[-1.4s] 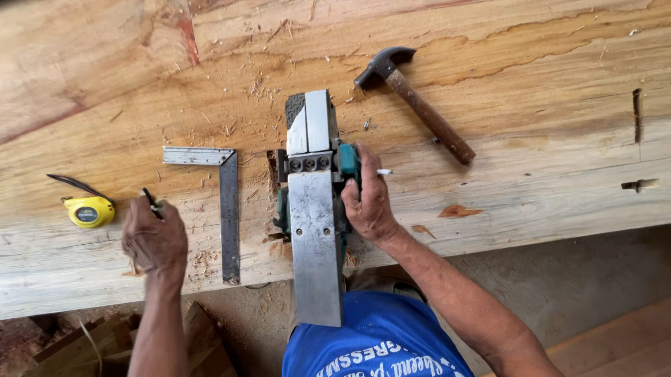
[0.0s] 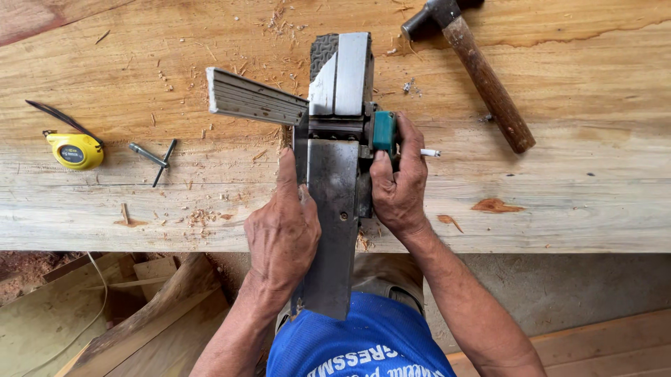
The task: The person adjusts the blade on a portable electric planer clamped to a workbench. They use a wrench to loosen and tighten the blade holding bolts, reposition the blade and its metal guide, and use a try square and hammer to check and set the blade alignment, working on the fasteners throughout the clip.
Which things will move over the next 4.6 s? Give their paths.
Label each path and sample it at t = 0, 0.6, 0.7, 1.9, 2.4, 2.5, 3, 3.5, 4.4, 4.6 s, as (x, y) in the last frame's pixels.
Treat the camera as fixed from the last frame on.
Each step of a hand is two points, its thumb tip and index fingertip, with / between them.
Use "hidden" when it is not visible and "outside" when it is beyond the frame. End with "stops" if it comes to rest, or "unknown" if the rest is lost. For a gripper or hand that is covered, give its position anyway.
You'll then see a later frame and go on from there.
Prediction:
metal try square: (297, 131) (295, 133) (295, 134) (283, 148) (285, 150) (280, 149) (276, 150) (280, 147) (294, 124) (296, 122)
left hand: (308, 195)/(280, 150) (305, 201)/(277, 148) (305, 199)/(278, 148) (304, 218)/(284, 193) (304, 219)/(288, 196) (302, 220)/(285, 197) (299, 221)/(283, 194) (298, 219)/(287, 196) (308, 178)/(280, 141) (308, 181)/(282, 143)

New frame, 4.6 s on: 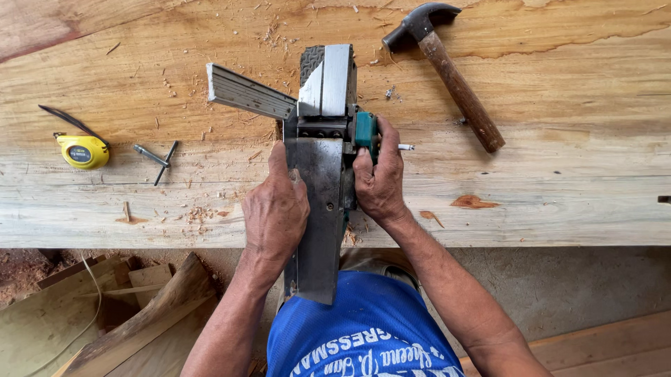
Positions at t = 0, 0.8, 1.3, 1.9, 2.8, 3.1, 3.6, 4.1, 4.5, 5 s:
metal try square: (288, 126) (288, 127) (333, 131) (335, 131) (241, 155) (257, 154) (254, 154) (251, 155) (276, 143) (287, 127)
left hand: (299, 180)/(275, 145) (300, 178)/(275, 144) (326, 186)/(312, 147) (332, 192)/(318, 146) (267, 205)/(253, 183) (275, 204)/(267, 186) (273, 202)/(266, 183) (272, 202)/(263, 183) (272, 195)/(272, 177) (296, 175)/(272, 140)

